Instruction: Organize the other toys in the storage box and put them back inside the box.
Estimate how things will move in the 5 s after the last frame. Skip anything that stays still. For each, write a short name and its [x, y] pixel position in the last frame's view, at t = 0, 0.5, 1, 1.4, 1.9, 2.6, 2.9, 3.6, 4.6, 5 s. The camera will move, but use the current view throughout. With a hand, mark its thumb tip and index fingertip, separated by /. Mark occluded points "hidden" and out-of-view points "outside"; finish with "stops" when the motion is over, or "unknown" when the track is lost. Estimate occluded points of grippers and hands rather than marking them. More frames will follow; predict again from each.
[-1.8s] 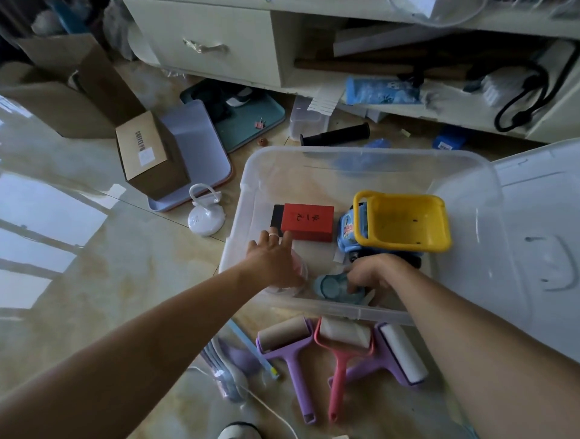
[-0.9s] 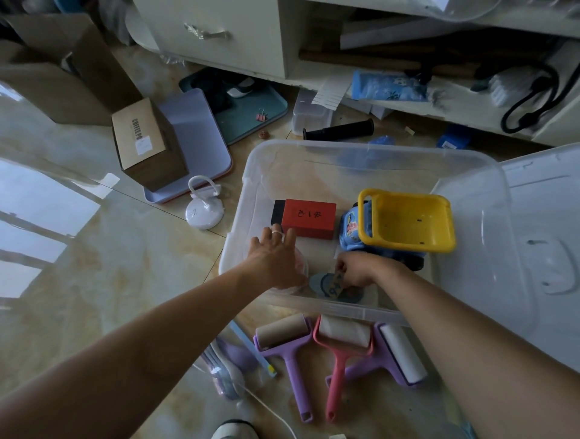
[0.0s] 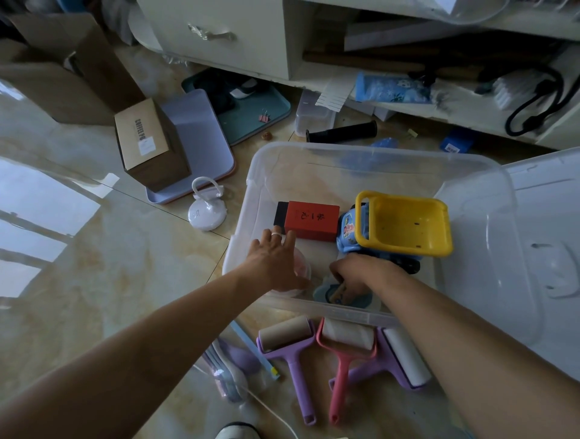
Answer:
blue lid with 2+6 label: [340, 293] [322, 252] [287, 275] [284, 277] [281, 274] [277, 270] stops
small white gooseneck lamp: [207, 207] [207, 207] [207, 207] [207, 207] [207, 207] [210, 210] [203, 209] [302, 194] [360, 294] [352, 296]
left hand: [311, 282]/[294, 230] [270, 241]/[285, 223] [275, 241]/[285, 239] [275, 237]/[281, 230] [277, 199]/[285, 199] [190, 192]/[195, 190] [176, 180]/[177, 172] [312, 79]/[316, 73] [368, 255]/[362, 260] [356, 271]/[352, 270]
right hand: [346, 301]/[345, 280] [317, 246]/[326, 244] [280, 259]/[288, 259] [279, 270]/[294, 269] [273, 274]/[292, 254] [276, 276]/[297, 251] [273, 263]/[300, 249] [301, 148]/[300, 100] [377, 286]/[377, 286] [364, 298]/[365, 297]

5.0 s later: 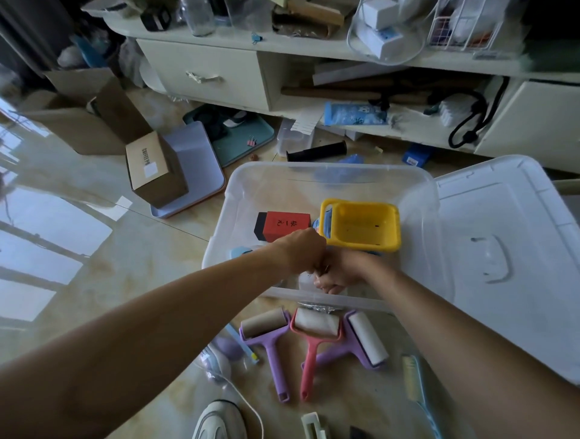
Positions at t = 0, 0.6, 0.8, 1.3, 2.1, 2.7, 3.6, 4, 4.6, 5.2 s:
small white gooseneck lamp: [314, 284] [325, 289] [323, 282] stops
clear zip bag of plastic spoons: [224, 355] [224, 355] [224, 355] [224, 355] [215, 338] [190, 321] [270, 238] [283, 244] [283, 246] [298, 258]
left hand: [314, 261]/[312, 262] [322, 267]/[326, 259] [296, 232]/[304, 228] [179, 239]/[195, 227] [198, 300]/[207, 291] [176, 273]/[175, 281] [258, 215]/[266, 211] [267, 236]/[283, 225] [270, 235]/[274, 228] [293, 224]/[296, 224]
right hand: [320, 284]/[320, 282] [330, 286]/[333, 282] [307, 237]/[310, 238] [258, 241]/[259, 241] [183, 396]/[217, 342] [170, 310]/[185, 309] [269, 235]/[276, 226] [290, 234]/[294, 225] [293, 234]/[295, 231] [308, 227]/[307, 226]

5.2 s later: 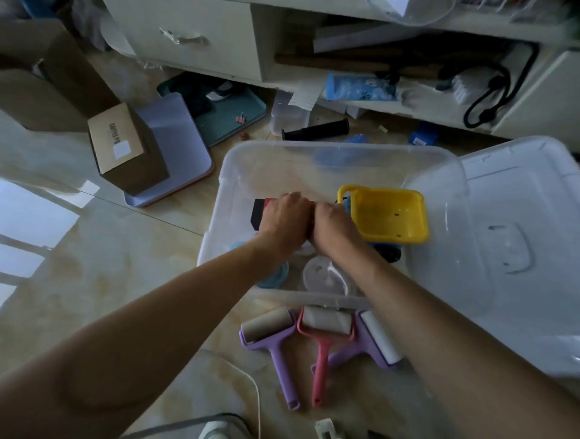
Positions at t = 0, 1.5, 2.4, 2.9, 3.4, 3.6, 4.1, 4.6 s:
clear zip bag of plastic spoons: [304, 251] [286, 247] stops
blue-handled scrub brush: hidden [410, 370] [414, 246] [398, 245] [392, 244] [390, 243] [381, 271] [378, 272]
left hand: [302, 214]/[304, 214] [360, 358]/[379, 340] [379, 227]/[391, 227] [350, 240]/[350, 234] [345, 251]/[355, 223] [342, 269]/[342, 221] [338, 258]/[340, 220] [340, 259]/[337, 215]
right hand: [319, 217]/[316, 215] [407, 386]/[421, 362] [403, 245]/[413, 232] [395, 252]/[399, 241] [385, 249]/[383, 250] [389, 251]/[384, 255] [402, 284]/[403, 288] [393, 270]/[394, 271]

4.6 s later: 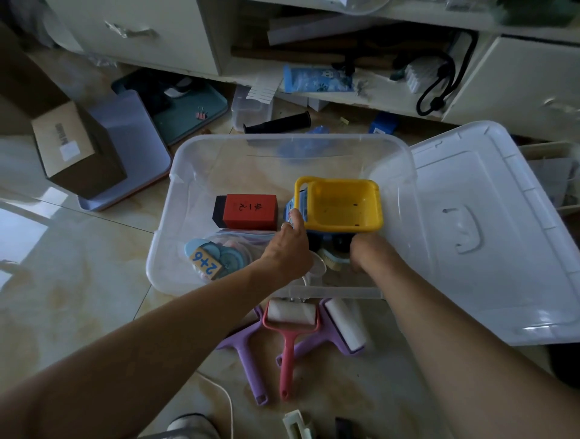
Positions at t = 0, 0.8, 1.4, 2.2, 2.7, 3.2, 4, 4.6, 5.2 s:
blue-handled scrub brush: [340, 261] [349, 263] [357, 266] stops
purple lint roller with brownish roll: [239, 339] [239, 339] [233, 348] [228, 394] [241, 216] [230, 189] [227, 197] stops
pink lint roller: [291, 326] [291, 326] [286, 324] [267, 349] [276, 179] [253, 180] [258, 201] [254, 197] [254, 197]
left hand: [299, 251]/[296, 207] [330, 316]/[328, 299] [259, 330]/[251, 311] [258, 369]/[262, 376] [247, 178]/[262, 198] [208, 171]/[229, 180] [223, 204]/[219, 206] [271, 181]/[272, 184] [345, 326]/[344, 311]
right hand: [354, 258]/[356, 259] [338, 311]/[337, 323] [279, 330]/[283, 307] [258, 372]/[278, 314] [271, 193]/[260, 163] [248, 197]/[244, 169] [255, 231]/[257, 193] [278, 199]/[278, 192] [349, 350]/[346, 331]

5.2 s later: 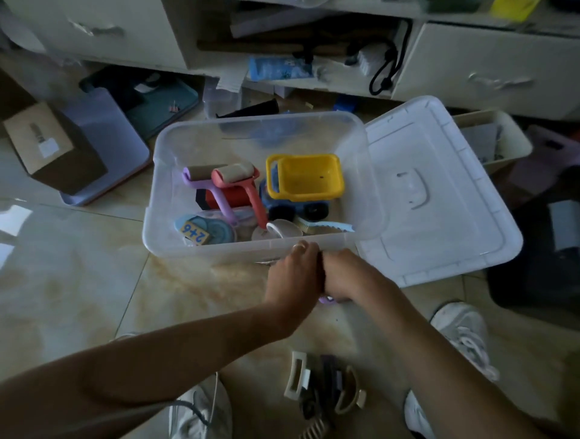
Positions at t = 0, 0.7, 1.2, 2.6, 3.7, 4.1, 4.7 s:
purple lint roller with white roll: [326, 298] [334, 296] [228, 144] [222, 162] stops
bunch of hair claw clips: [324, 389] [324, 389] [324, 389] [324, 389] [324, 389] [319, 384] [313, 359]
left hand: [318, 268]/[316, 257] [326, 317]/[319, 314] [240, 151]/[244, 167] [306, 224]/[320, 214] [297, 348]/[300, 318] [311, 388]/[301, 344] [319, 380]/[297, 344]
right hand: [324, 289]/[321, 276] [350, 315]/[351, 299] [321, 165]/[322, 162] [373, 220]/[368, 203] [333, 339]/[336, 318] [322, 381]/[343, 346] [313, 352]/[320, 340]

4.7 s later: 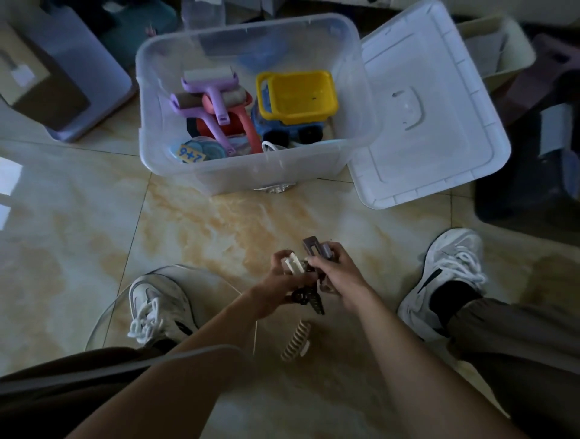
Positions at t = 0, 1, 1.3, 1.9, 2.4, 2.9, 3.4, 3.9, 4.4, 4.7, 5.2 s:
bunch of hair claw clips: [309, 272] [306, 214] [282, 74] [295, 88] [299, 91] [305, 96] [302, 89] [299, 94] [301, 88] [313, 56] [315, 64]
left hand: [314, 281]/[294, 256] [304, 195]/[307, 207] [276, 65]/[279, 66] [307, 77]/[295, 87] [302, 100]/[297, 97] [308, 117]/[300, 83] [295, 107]/[297, 96] [295, 119]/[301, 98] [299, 122]/[303, 99] [325, 76]/[332, 66] [349, 83]/[351, 62]
right hand: [308, 260]/[315, 251] [301, 220]/[309, 204] [273, 63]/[298, 55] [302, 74]/[320, 81] [306, 79]/[323, 72] [313, 84]/[318, 66] [312, 81]/[320, 61] [312, 85]/[314, 74] [309, 92]/[315, 69] [364, 36]/[358, 28] [453, 121]/[485, 106]

